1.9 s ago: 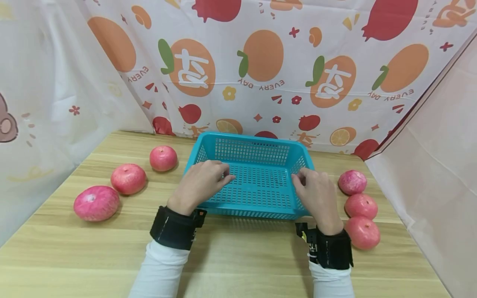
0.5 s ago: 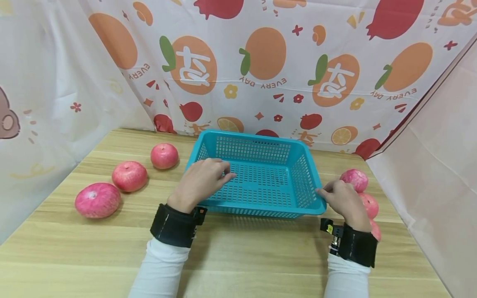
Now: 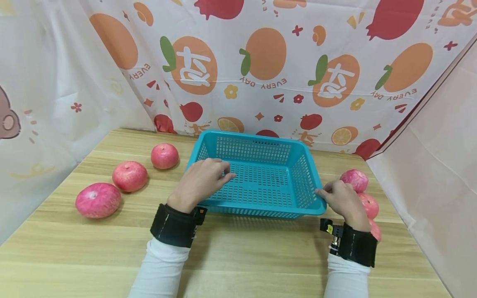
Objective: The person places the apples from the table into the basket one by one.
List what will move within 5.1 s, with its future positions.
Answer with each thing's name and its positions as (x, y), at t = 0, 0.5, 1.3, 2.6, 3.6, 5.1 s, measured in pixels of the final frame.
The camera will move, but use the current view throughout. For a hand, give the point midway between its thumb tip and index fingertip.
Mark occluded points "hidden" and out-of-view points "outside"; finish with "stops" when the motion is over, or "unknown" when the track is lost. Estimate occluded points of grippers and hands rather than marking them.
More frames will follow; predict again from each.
left hand: (218, 178) (217, 177) (197, 167) (164, 161) (138, 155) (105, 170)

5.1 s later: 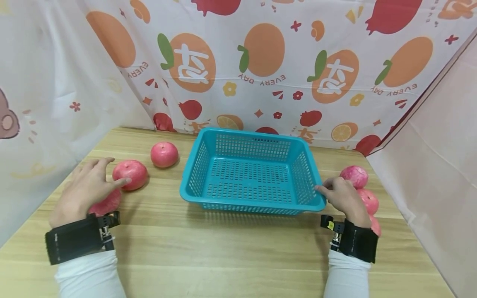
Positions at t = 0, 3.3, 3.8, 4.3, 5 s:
mottled magenta-pink apple: (101, 199) hidden hidden (95, 187) (103, 177)

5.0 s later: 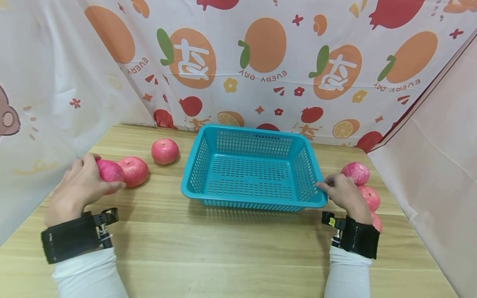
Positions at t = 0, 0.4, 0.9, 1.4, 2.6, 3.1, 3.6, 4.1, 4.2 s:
mottled magenta-pink apple: (104, 175) (108, 170) (114, 168) (116, 165) (139, 156) (147, 148) (160, 144) (170, 140) (173, 140)
left hand: (94, 173) (97, 168) (103, 164) (106, 162) (133, 154) (141, 149) (153, 143) (164, 140) (165, 141)

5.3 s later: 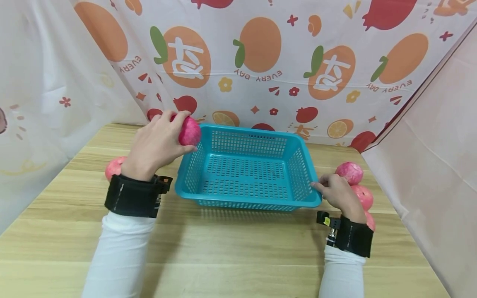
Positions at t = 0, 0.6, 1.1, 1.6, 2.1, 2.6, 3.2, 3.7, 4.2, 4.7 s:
mottled magenta-pink apple: (186, 132) (198, 130) (208, 128) (213, 129) (217, 130) (221, 129) (224, 133) (222, 138) (220, 143) (220, 145)
left hand: (179, 134) (191, 131) (200, 129) (204, 130) (209, 131) (213, 130) (216, 133) (215, 138) (213, 142) (213, 145)

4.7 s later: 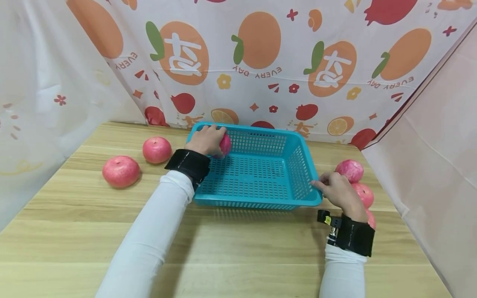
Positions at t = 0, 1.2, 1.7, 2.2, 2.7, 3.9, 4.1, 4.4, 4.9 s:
mottled magenta-pink apple: (218, 144) (214, 148) (214, 152) stops
left hand: (212, 144) (207, 146) (206, 150) (207, 149) (209, 148) (209, 134) (207, 133) (204, 131) (198, 130)

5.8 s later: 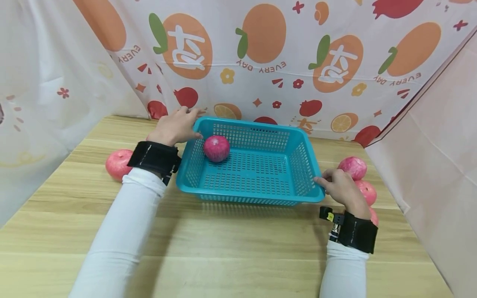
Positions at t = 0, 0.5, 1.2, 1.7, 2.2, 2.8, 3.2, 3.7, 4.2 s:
left hand: (188, 124) (182, 128) (177, 126) (168, 130) (161, 136) (151, 141) (143, 146) (131, 153) (120, 166)

